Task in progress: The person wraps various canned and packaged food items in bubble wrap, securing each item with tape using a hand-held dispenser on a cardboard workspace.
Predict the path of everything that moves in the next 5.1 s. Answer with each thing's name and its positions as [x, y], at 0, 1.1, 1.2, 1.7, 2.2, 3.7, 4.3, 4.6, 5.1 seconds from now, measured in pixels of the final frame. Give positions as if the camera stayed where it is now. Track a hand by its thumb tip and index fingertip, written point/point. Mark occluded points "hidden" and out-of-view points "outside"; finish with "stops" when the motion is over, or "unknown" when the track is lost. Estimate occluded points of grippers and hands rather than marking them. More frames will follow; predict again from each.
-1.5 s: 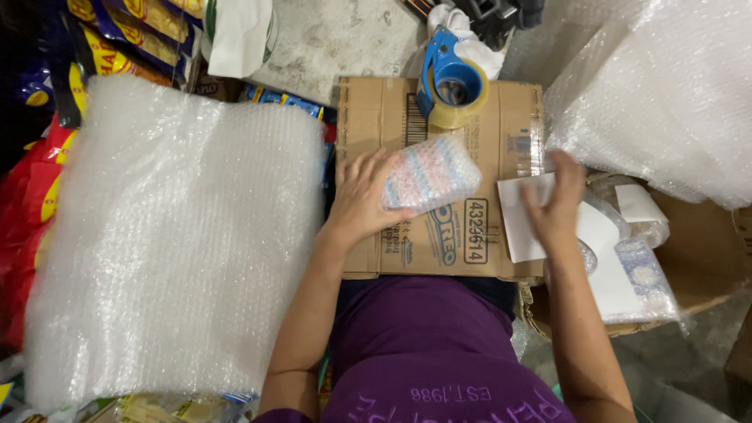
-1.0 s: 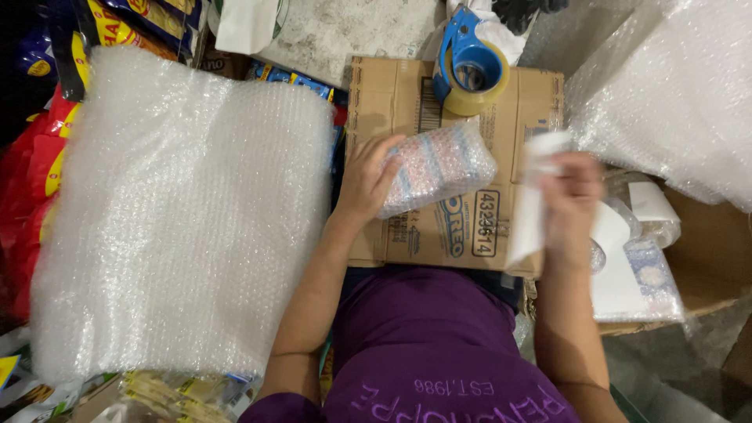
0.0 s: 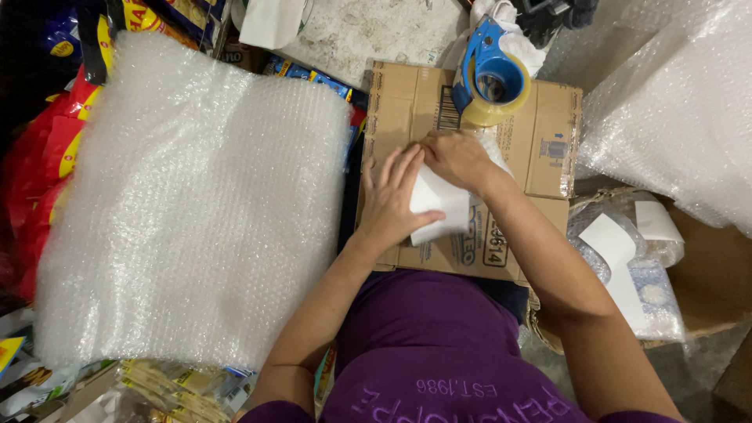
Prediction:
bubble-wrapped pink and blue packet: [452, 174] [431, 152] [428, 145] [437, 141] [434, 139] hidden hidden hidden hidden
white paper label: [439, 202] [413, 158] [408, 153] [415, 151] [414, 149] hidden hidden hidden hidden
bubble wrap sheet: [194, 209] [194, 209] [194, 209] [194, 209] [194, 209] [194, 209] [194, 209] [173, 224] [169, 216]
left hand: [445, 216]/[421, 153] [417, 196]/[393, 121] [409, 189]/[385, 121] [414, 179]/[392, 120] [422, 177]/[391, 119] [407, 159]/[405, 139] [279, 152]/[260, 131] [221, 160]/[223, 144] [227, 127]/[213, 126]
right hand: [422, 147]/[420, 145] [564, 13]/[561, 21] [557, 22]/[563, 21] [428, 170]/[429, 185] [419, 180]/[425, 185] outside [337, 102]/[336, 73] [281, 164]/[255, 146] [289, 167]/[257, 152]

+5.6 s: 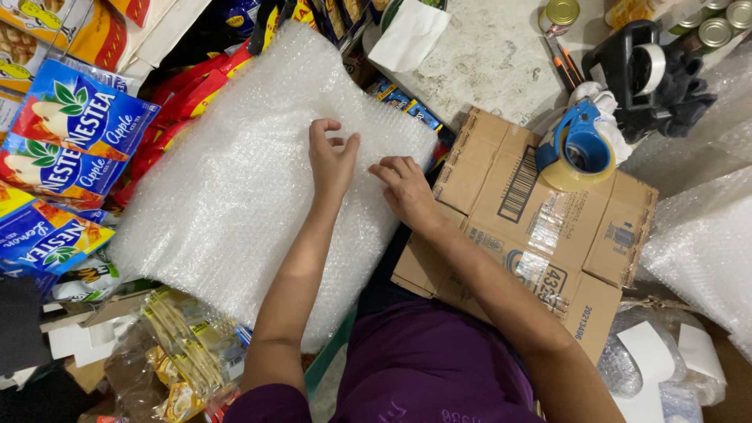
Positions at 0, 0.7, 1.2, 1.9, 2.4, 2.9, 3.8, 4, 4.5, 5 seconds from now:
bubble wrap sheet: [273, 192] [287, 133] [463, 213] [622, 372] [621, 358] [537, 208] [554, 201] [555, 201] [555, 187] [543, 198]
blue tape dispenser: [577, 149] [577, 149] [577, 149] [598, 164] [489, 63] [482, 61] stops
left hand: [358, 135]/[338, 124] [297, 146]/[298, 150] [461, 272]/[468, 248] [575, 194]/[603, 176] [500, 99]/[510, 82] [463, 151]/[474, 142] [469, 180]/[471, 178] [473, 177]/[474, 176] [473, 167]/[468, 155] [477, 241]/[492, 209]
right hand: [390, 191]/[371, 169] [365, 233]/[371, 149] [424, 242]/[415, 226] [521, 222]/[504, 207] [612, 184]/[589, 173] [654, 197]/[627, 185] [469, 187]/[485, 189] [486, 188]/[492, 190] [581, 216]/[590, 195] [556, 225]/[585, 182]

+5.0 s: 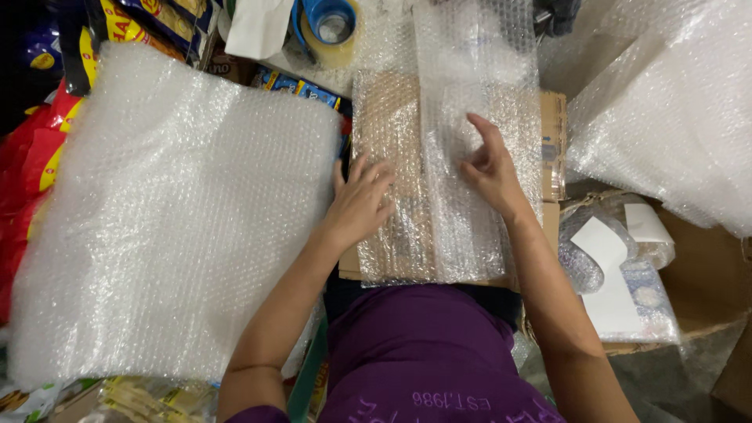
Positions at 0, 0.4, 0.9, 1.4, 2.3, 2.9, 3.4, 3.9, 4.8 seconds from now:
white paper label with barcode: [259, 26] [259, 26] [259, 26] [259, 26] [259, 26] [259, 26] [259, 26] [259, 26] [260, 5]
left hand: [395, 211]/[398, 174] [419, 190]/[409, 150] [422, 192]/[408, 152] [422, 190]/[410, 152] [410, 151]/[390, 106] [417, 161]/[424, 118] [402, 161]/[405, 120] [404, 159]/[409, 115] outside
right hand: [460, 167]/[470, 116] [491, 169]/[506, 114] [478, 154]/[495, 119] [504, 157]/[502, 119] [461, 167]/[463, 142] [505, 170]/[511, 149] [478, 98]/[488, 76] [518, 108]/[507, 104] [413, 156]/[419, 123]

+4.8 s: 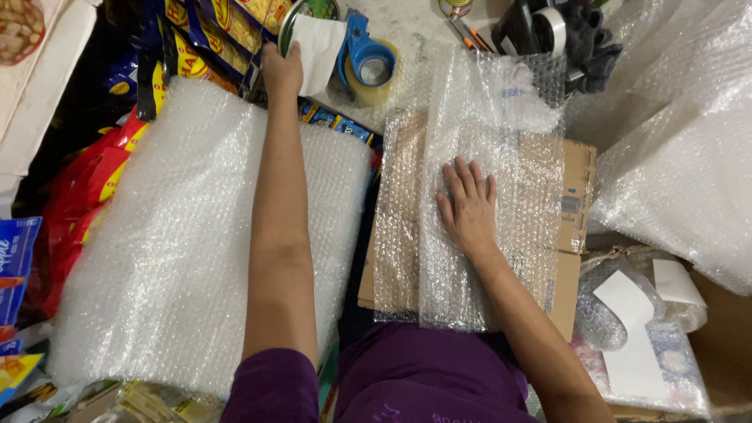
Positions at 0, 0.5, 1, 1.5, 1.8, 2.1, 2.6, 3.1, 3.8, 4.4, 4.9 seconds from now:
green oval sardine can: [309, 35] [310, 32] [310, 36] [314, 40] [314, 40] [309, 41] [351, 91] [485, 188] [468, 203] stops
white paper label with barcode: [315, 54] [316, 50] [318, 57] [323, 61] [323, 61] [319, 53] [355, 126] [458, 206] [543, 193] [494, 242] [512, 268]
left hand: [296, 44]/[279, 45] [284, 47]/[282, 47] [279, 49]/[279, 44] [294, 55]/[295, 62] [295, 56]/[307, 60] [291, 49]/[303, 61] [316, 113]/[341, 105] [451, 175]/[454, 181] [461, 221]/[462, 208] [483, 238]/[486, 206] [509, 257]/[507, 212]
right hand: [440, 194]/[449, 165] [441, 188]/[448, 160] [442, 189]/[449, 162] [443, 190]/[450, 164] [443, 190]/[450, 164] [443, 192]/[450, 165] [459, 186]/[465, 165] [615, 189]/[603, 177] [533, 209]/[537, 200] [490, 257]/[485, 248] [545, 213]/[548, 208]

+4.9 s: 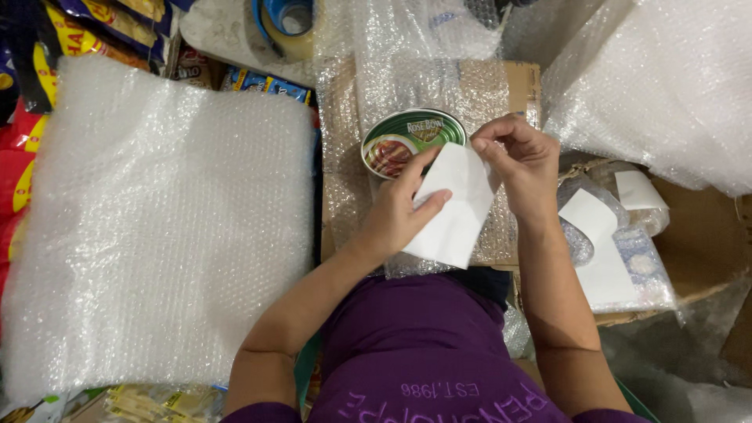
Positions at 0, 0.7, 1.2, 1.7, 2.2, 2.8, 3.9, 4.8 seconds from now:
green oval sardine can: [414, 145] [414, 145] [414, 145] [414, 143] [422, 143] [418, 127] [413, 154] [420, 161]
white paper label with barcode: [450, 206] [544, 203] [534, 199] [540, 205] stops
left hand: [448, 194]/[440, 148] [527, 226]/[544, 221] [529, 230]/[540, 217] [374, 155]/[351, 136] [374, 152]/[366, 128] [387, 147]/[361, 113] [402, 220]/[399, 207] [322, 142]/[334, 134]
right hand: [478, 141]/[479, 135] [541, 155]/[542, 148] [530, 136]/[568, 102] [458, 135]/[449, 136] [463, 144]/[459, 126] [461, 125]/[462, 110] [472, 228]/[455, 206] [394, 196]/[399, 145]

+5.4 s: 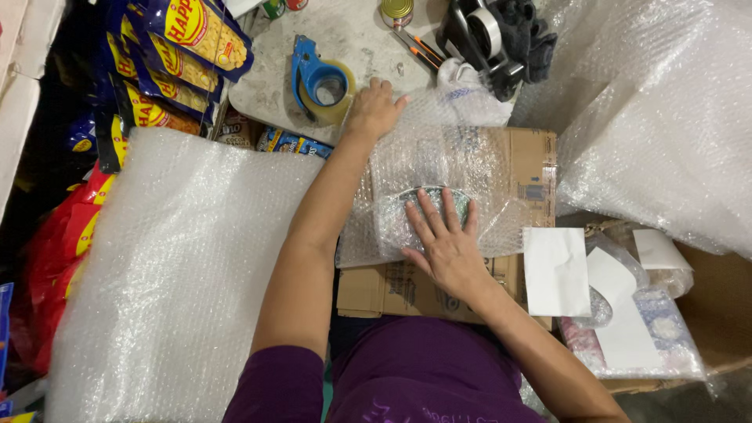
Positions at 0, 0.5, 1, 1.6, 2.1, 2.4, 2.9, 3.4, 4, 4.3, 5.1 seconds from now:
bubble wrap sheet: [435, 174] [434, 162] [438, 197] [427, 203] [425, 207] [420, 210] [421, 210] [417, 204] [416, 204] [418, 208] [419, 200]
green oval sardine can: [430, 217] [426, 212] [431, 201] [424, 202] [423, 206] [416, 213] [418, 217] [417, 210] stops
left hand: [408, 96]/[389, 87] [405, 114]/[382, 93] [411, 241]/[420, 208] [405, 228]/[408, 219] [414, 132]/[403, 117] [387, 166]/[384, 144] [426, 272]/[404, 190] [421, 260]/[398, 188] [420, 259]/[397, 187] [421, 266]/[392, 194] [422, 267]/[433, 228]
right hand: [403, 249]/[411, 202] [405, 253]/[411, 193] [408, 242]/[412, 214] [410, 250]/[411, 202] [417, 248]/[404, 220] [419, 254]/[406, 227] [505, 110]/[496, 112] [534, 55]/[533, 66] [518, 188]/[513, 193] [429, 245]/[433, 255] [433, 242]/[445, 239]

